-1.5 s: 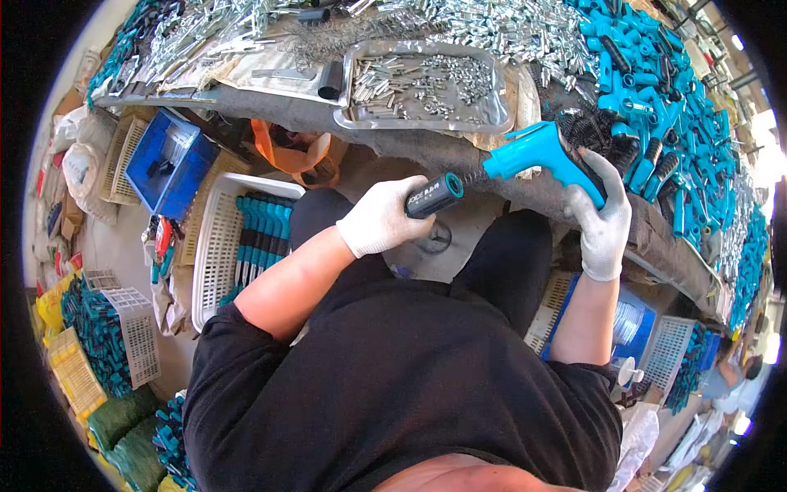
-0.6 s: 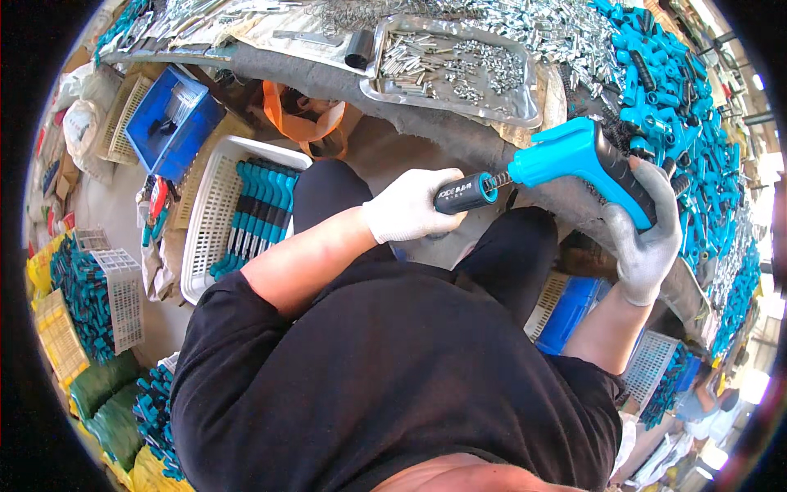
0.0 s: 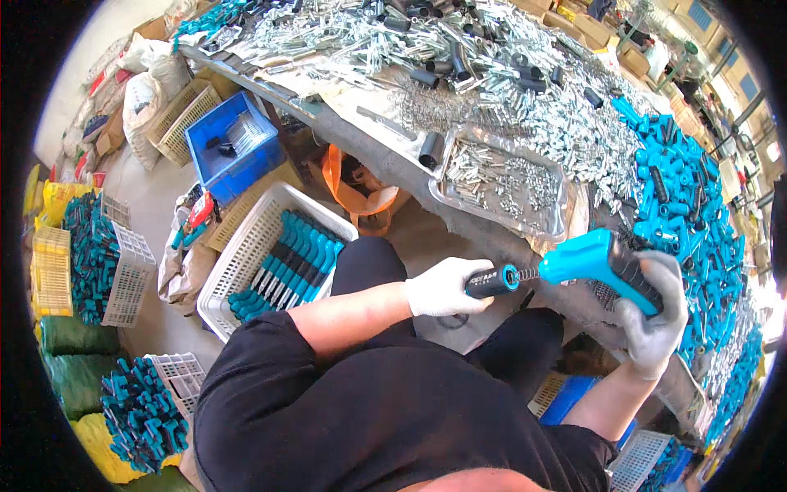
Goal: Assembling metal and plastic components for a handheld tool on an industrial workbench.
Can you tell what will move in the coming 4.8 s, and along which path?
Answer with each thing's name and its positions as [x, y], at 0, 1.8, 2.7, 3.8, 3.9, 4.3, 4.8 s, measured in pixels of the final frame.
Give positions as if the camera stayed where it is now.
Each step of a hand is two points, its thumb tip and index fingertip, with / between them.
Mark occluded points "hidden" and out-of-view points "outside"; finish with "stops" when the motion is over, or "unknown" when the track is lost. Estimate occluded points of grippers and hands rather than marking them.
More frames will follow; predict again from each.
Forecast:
teal pistol-grip handle: [603, 261] [595, 215] [588, 212] stops
teal pistol-grip handle: hidden hidden hidden [680, 283] [654, 282] [589, 285] [556, 325]
black plastic sleeve: [489, 283] [471, 268] [458, 303] [483, 310] [488, 313] [486, 321] [484, 319]
teal slotted plastic tube: [509, 277] [485, 258] [478, 293] [497, 307] [503, 310] [506, 319] hidden
black coil spring: [528, 273] [515, 244] hidden [511, 307] [519, 311] [515, 319] hidden
left hand: [491, 304]/[488, 285] [480, 295]/[475, 277] [463, 320]/[471, 305] [485, 329]/[489, 308] [487, 333]/[491, 312] [480, 342]/[486, 320] [468, 334]/[476, 313]
right hand: [620, 306]/[642, 266] [604, 237]/[618, 224] [499, 309]/[516, 310] [684, 299]/[691, 280] [657, 300]/[669, 268] [564, 318]/[611, 263] [554, 344]/[570, 301]

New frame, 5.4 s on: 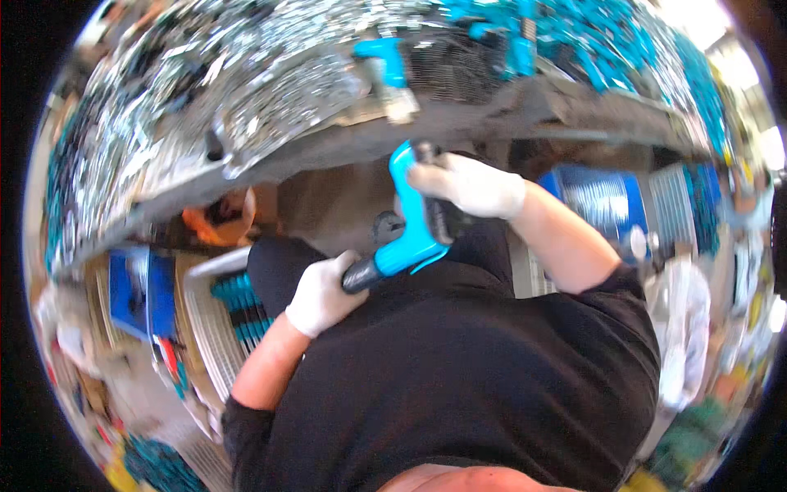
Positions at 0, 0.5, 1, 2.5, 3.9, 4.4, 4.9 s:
teal pistol-grip handle: [421, 215] [412, 207] hidden [450, 256] [412, 196] [408, 207] [417, 198]
black plastic sleeve: [362, 276] [326, 259] hidden [406, 272] [394, 207] [393, 215] [399, 206]
left hand: [362, 290]/[358, 264] [342, 265]/[338, 251] [357, 267]/[367, 254] [395, 293]/[394, 275] [367, 219]/[364, 218] stops
right hand: [402, 176]/[411, 208] [433, 160]/[415, 148] [409, 227]/[375, 224] [452, 263]/[438, 247] [412, 207]/[413, 194] [410, 214]/[411, 199] [417, 208]/[418, 194]

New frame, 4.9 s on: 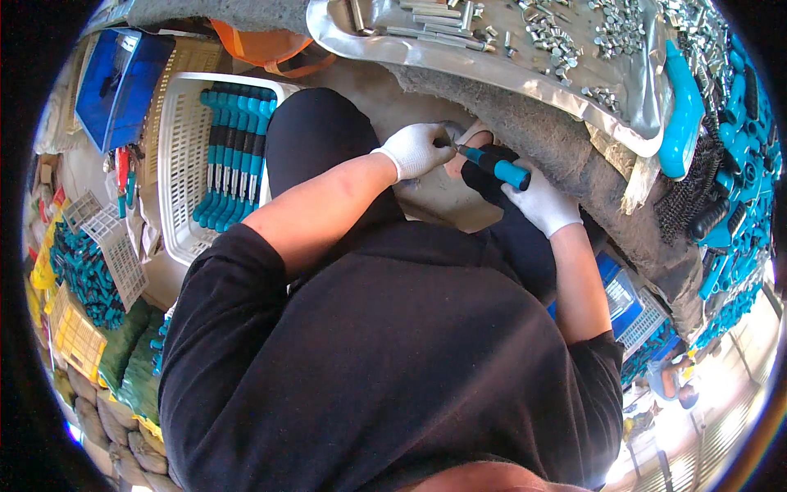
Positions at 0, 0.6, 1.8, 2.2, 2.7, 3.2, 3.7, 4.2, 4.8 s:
teal pistol-grip handle: [514, 176] hidden hidden [576, 248] [516, 292] [519, 324] [511, 356] [473, 367] [431, 390]
black plastic sleeve: [489, 164] hidden hidden [540, 207] [468, 257] [472, 290] [462, 322] [418, 336] [378, 327]
teal slotted plastic tube: [472, 154] hidden hidden [503, 171] [425, 236] [429, 263] [413, 298] [371, 301] [363, 302]
outer metal barrel: [455, 146] hidden hidden [461, 136] [428, 187] [398, 233] [379, 269] [337, 291] [274, 325]
left hand: [451, 154]/[445, 146] [499, 217]/[502, 196] [499, 229]/[501, 177] [400, 124]/[396, 75] [405, 215]/[398, 209] [391, 239]/[383, 231] [369, 280]/[363, 270] [348, 313]/[343, 303] [384, 326]/[392, 330]

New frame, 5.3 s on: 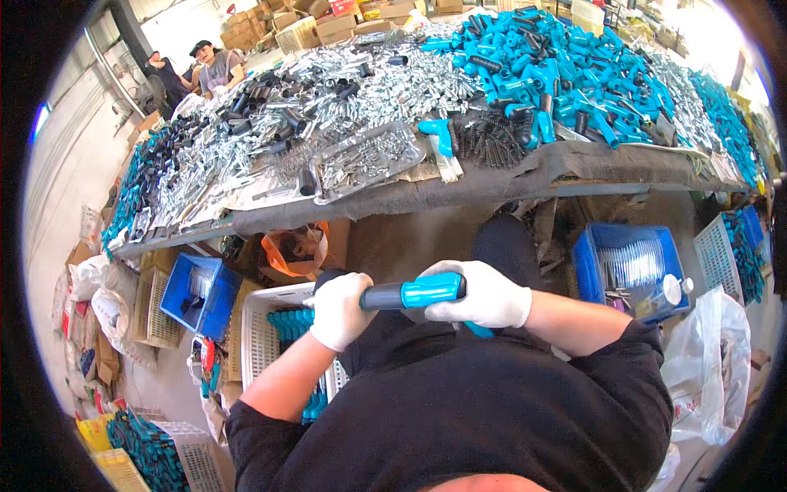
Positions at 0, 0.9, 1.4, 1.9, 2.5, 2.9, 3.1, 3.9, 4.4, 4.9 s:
teal pistol-grip handle: [438, 290] [434, 197] [464, 210] [429, 196] [481, 193] [448, 159] [457, 144] [427, 144] [448, 125] [468, 107]
black plastic sleeve: [384, 296] [395, 256] [425, 279] [390, 258] [433, 255] [404, 207] [394, 186] [381, 183] [395, 193] [396, 126]
teal slotted plastic tube: [364, 299] [383, 273] [410, 293] [375, 278] [412, 269] [388, 227] [379, 207] [375, 206] [387, 212] [377, 145]
left hand: [374, 304]/[371, 289] [410, 277]/[409, 262] [419, 292]/[418, 278] [400, 277]/[397, 269] [421, 267]/[421, 254] [404, 221]/[400, 212] [391, 202]/[384, 192] [394, 203]/[385, 201] [399, 212]/[389, 205] [376, 162]/[371, 153]
right hand: [429, 314]/[423, 289] [459, 174]/[448, 172] [438, 181]/[426, 182] [456, 206]/[445, 196] [465, 164]/[456, 162] [457, 164]/[457, 152] [463, 156]/[469, 140] [428, 149]/[446, 144] [434, 121]/[437, 108] [385, 112]/[391, 121]

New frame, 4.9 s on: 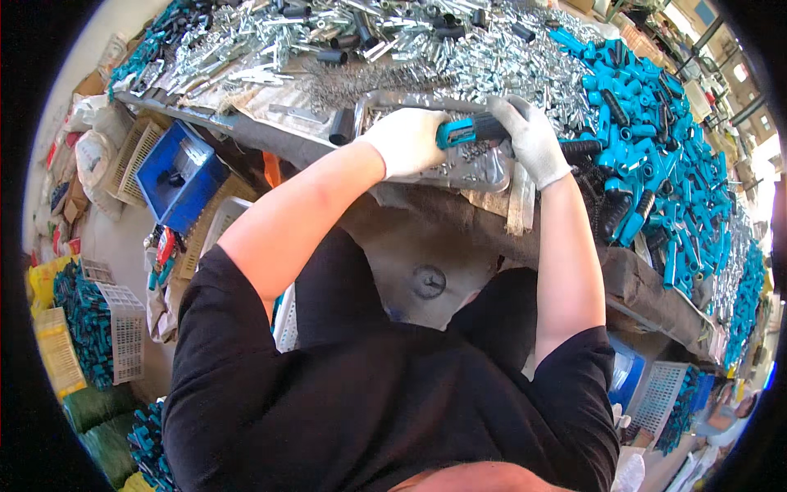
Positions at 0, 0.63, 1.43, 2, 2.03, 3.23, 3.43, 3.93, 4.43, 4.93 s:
black plastic sleeve: [492, 125] [476, 123] [495, 123] [511, 147] stops
teal slotted plastic tube: [455, 133] [453, 130] [452, 134] [482, 120] [488, 117] [444, 127] stops
outer metal barrel: hidden hidden [409, 144] [396, 142] [395, 140] [440, 172] [442, 181] [439, 191] [445, 210] [460, 205]
inner metal cylinder with rod: hidden hidden hidden hidden hidden [436, 212] [441, 216] [441, 225] [449, 250] [476, 231]
left hand: [444, 156]/[443, 137] [427, 139]/[435, 118] [423, 144]/[419, 147] [395, 151]/[392, 157] [386, 147]/[386, 154] [448, 146]/[447, 140] [447, 149]/[448, 144] [441, 155]/[445, 153] [449, 181]/[455, 179] [446, 174]/[449, 175]
right hand: [492, 104]/[489, 114] [458, 119]/[462, 116] [474, 107]/[469, 120] [510, 103]/[501, 110] [519, 101]/[509, 109] [446, 210]/[437, 191] [442, 223]/[432, 210] [444, 234]/[437, 225] [454, 237]/[432, 242] [458, 230]/[470, 216]

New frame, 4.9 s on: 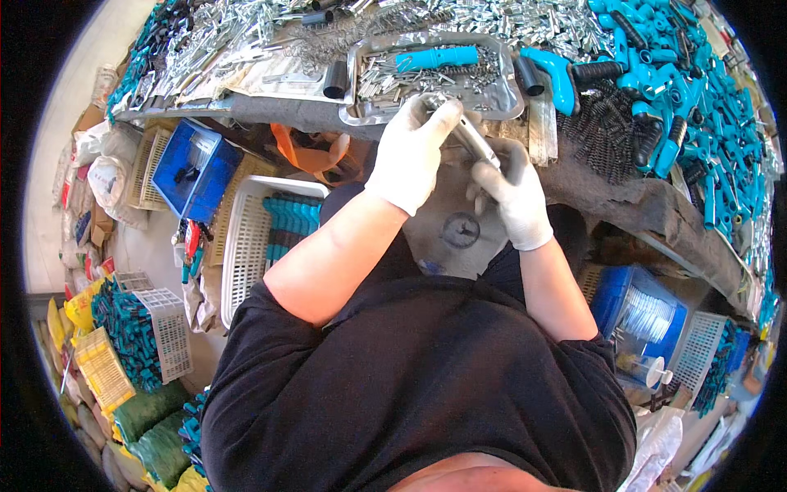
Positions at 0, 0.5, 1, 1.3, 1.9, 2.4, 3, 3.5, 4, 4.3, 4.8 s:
outer metal barrel: [473, 138] [458, 121] [439, 101] [429, 82] [424, 69] [428, 56] [415, 46] [382, 39] [387, 59] [400, 91] hidden
inner metal cylinder with rod: [496, 165] [493, 150] [476, 128] [469, 107] [459, 88] [468, 75] [462, 67] [437, 68] [433, 87] [435, 60] [421, 47]
left hand: [451, 105]/[456, 107] [436, 94]/[438, 92] [407, 74]/[407, 67] [397, 57]/[399, 52] [389, 43]/[391, 41] [396, 29]/[392, 31] [383, 24]/[381, 29] [361, 21]/[360, 23] [373, 31]/[379, 37] [396, 61]/[386, 60] [429, 51]/[435, 51]
right hand: [475, 166]/[487, 150] [481, 146]/[479, 136] [469, 131]/[470, 115] [463, 112]/[473, 84] [475, 73]/[471, 61] [450, 80]/[458, 58] [457, 77]/[460, 54] [466, 93]/[463, 80] [460, 95]/[461, 93] [458, 78]/[463, 75] [453, 69]/[454, 64]

